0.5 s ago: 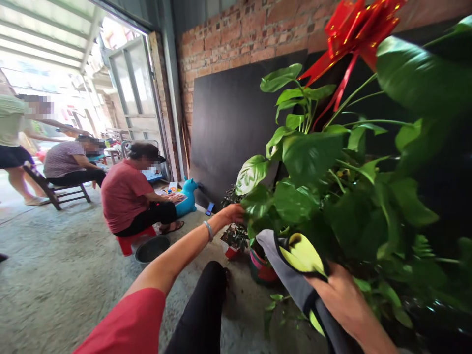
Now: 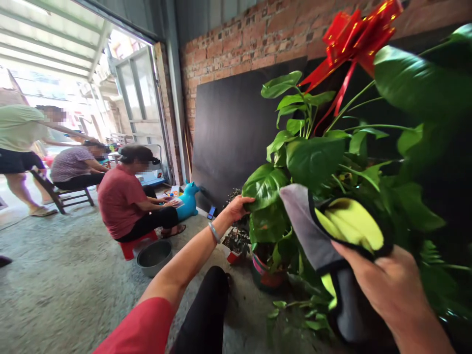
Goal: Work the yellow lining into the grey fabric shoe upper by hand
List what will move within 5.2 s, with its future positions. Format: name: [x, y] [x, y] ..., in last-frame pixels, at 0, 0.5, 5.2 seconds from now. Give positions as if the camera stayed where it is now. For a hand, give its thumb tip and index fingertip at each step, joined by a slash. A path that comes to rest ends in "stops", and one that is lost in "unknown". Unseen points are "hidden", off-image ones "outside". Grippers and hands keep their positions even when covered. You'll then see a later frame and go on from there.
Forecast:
grey and yellow cloth: [338, 246] [312, 227] [333, 309]
left hand: [256, 200]/[254, 197] [261, 209]/[257, 209] [263, 232]/[260, 229]
right hand: [333, 236]/[333, 227] [320, 222]/[310, 203] [324, 314]/[326, 301]

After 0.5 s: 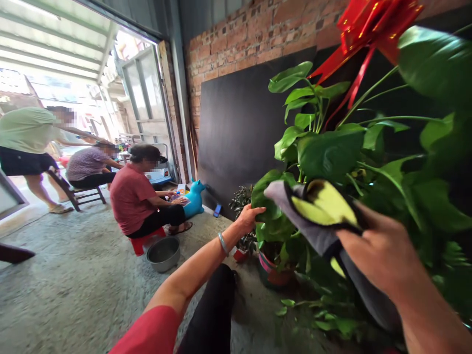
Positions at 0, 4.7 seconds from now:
grey and yellow cloth: [326, 226] [348, 311]
left hand: [269, 207]/[265, 207] [271, 230]/[268, 228]
right hand: [334, 221]/[324, 201] [338, 317]/[340, 303]

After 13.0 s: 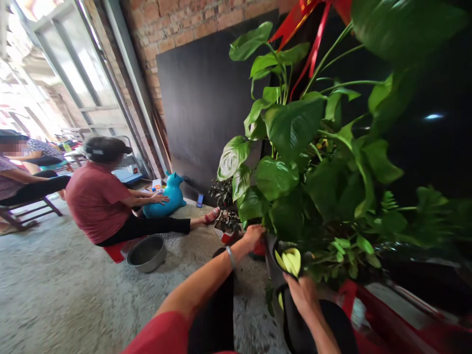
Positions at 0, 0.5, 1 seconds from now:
left hand: [269, 229]/[266, 229] [277, 179]/[273, 181] [279, 190]/[278, 192]

